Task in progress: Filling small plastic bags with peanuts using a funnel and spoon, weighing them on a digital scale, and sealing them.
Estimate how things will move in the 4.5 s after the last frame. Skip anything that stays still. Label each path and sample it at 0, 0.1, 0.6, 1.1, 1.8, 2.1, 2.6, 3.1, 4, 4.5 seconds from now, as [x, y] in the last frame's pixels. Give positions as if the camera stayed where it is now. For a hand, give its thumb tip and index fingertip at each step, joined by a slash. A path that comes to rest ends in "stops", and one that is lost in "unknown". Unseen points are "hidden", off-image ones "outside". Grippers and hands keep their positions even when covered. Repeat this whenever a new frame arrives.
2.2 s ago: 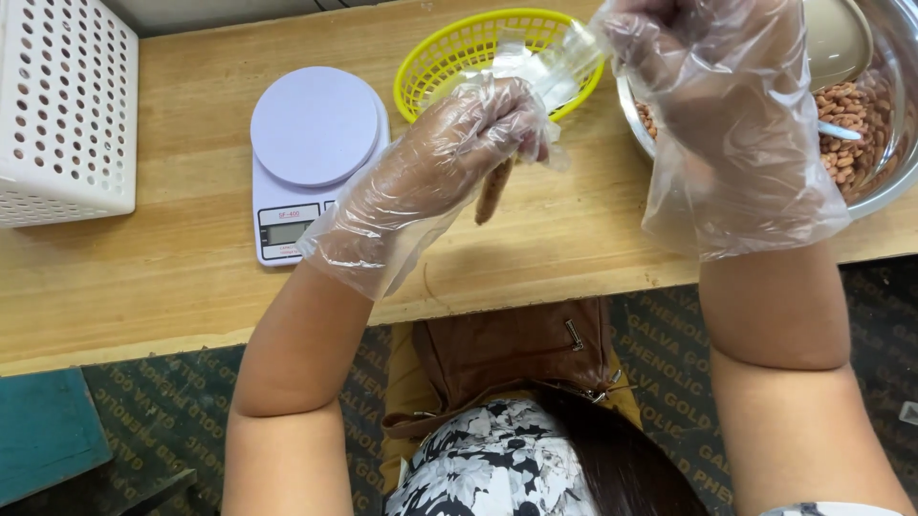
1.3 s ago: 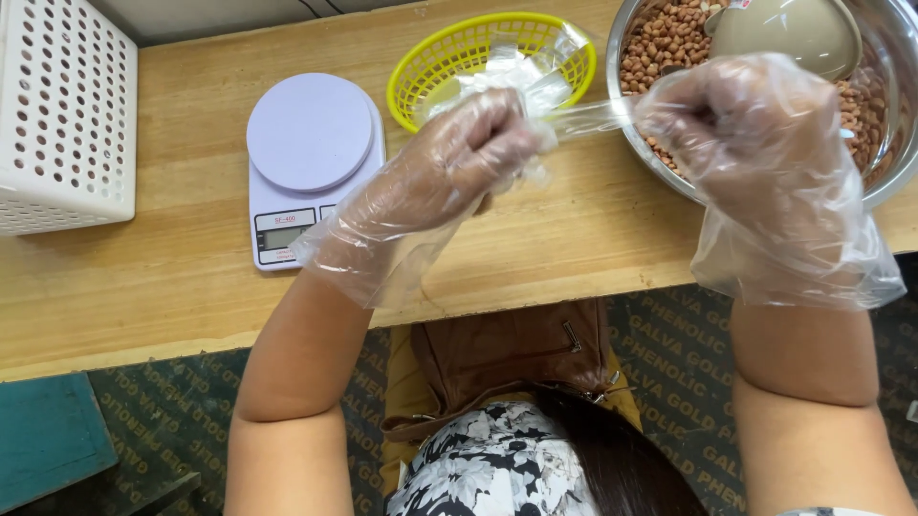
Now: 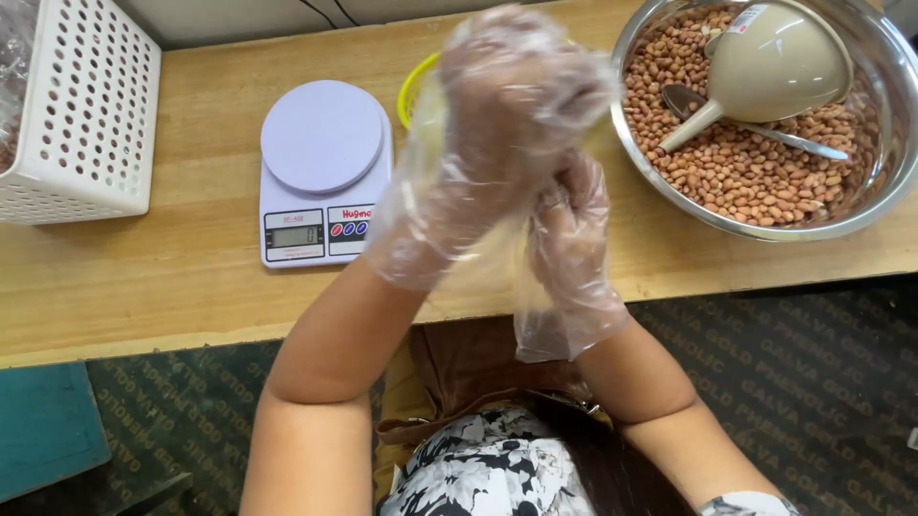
small plastic bag of peanuts: [537, 194] [540, 193] [551, 234] [522, 201] [492, 179] [484, 173] [495, 178] [496, 191] [497, 185] [504, 162]
left hand: [593, 94]/[594, 82] [565, 95]/[546, 106] [557, 193]/[549, 185] [539, 174]/[532, 169] [517, 138]/[504, 139] [500, 115]/[490, 116] [499, 126]/[490, 120] [518, 146]/[480, 133] [525, 137]/[501, 130] [515, 151]/[487, 136]
right hand: [548, 200]/[559, 166] [550, 176]/[558, 172] [573, 165]/[576, 184] [595, 102]/[579, 109] [525, 143]/[533, 134] [504, 129]/[518, 128] [507, 126]/[527, 120] [505, 144]/[517, 129] [517, 144]/[536, 134] [530, 130]/[550, 129]

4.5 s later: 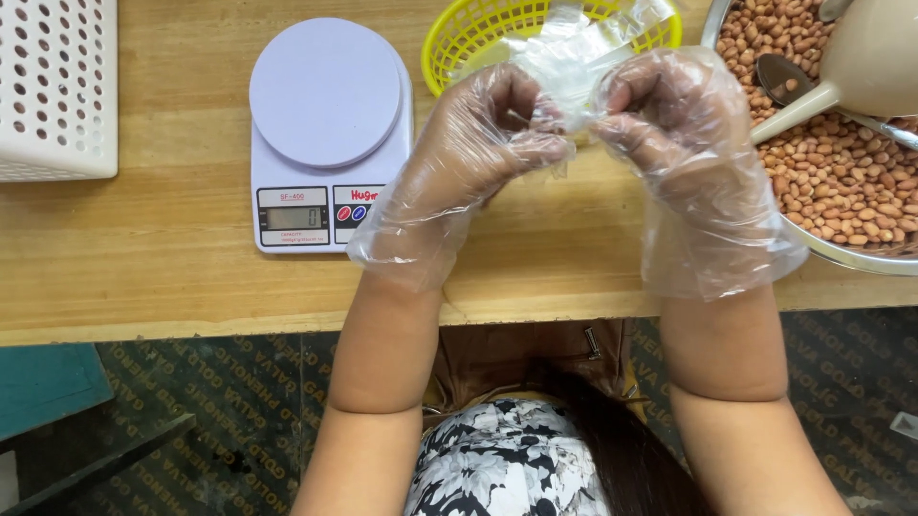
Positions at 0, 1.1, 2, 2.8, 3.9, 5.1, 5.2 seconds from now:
small plastic bag of peanuts: [552, 155] [537, 165] [588, 155] [568, 159] [571, 169] [575, 154] [573, 155]
left hand: [572, 146]/[536, 121] [548, 114]/[537, 123] [587, 96]/[582, 115] [551, 108]/[546, 118] [601, 128]/[585, 108] [597, 136]/[597, 126] [594, 138]/[598, 127]
right hand: [591, 115]/[615, 113] [593, 110]/[625, 98] [611, 81]/[654, 77] [621, 112]/[649, 77] [608, 109]/[663, 79] [617, 117]/[667, 87] [618, 116]/[668, 88]

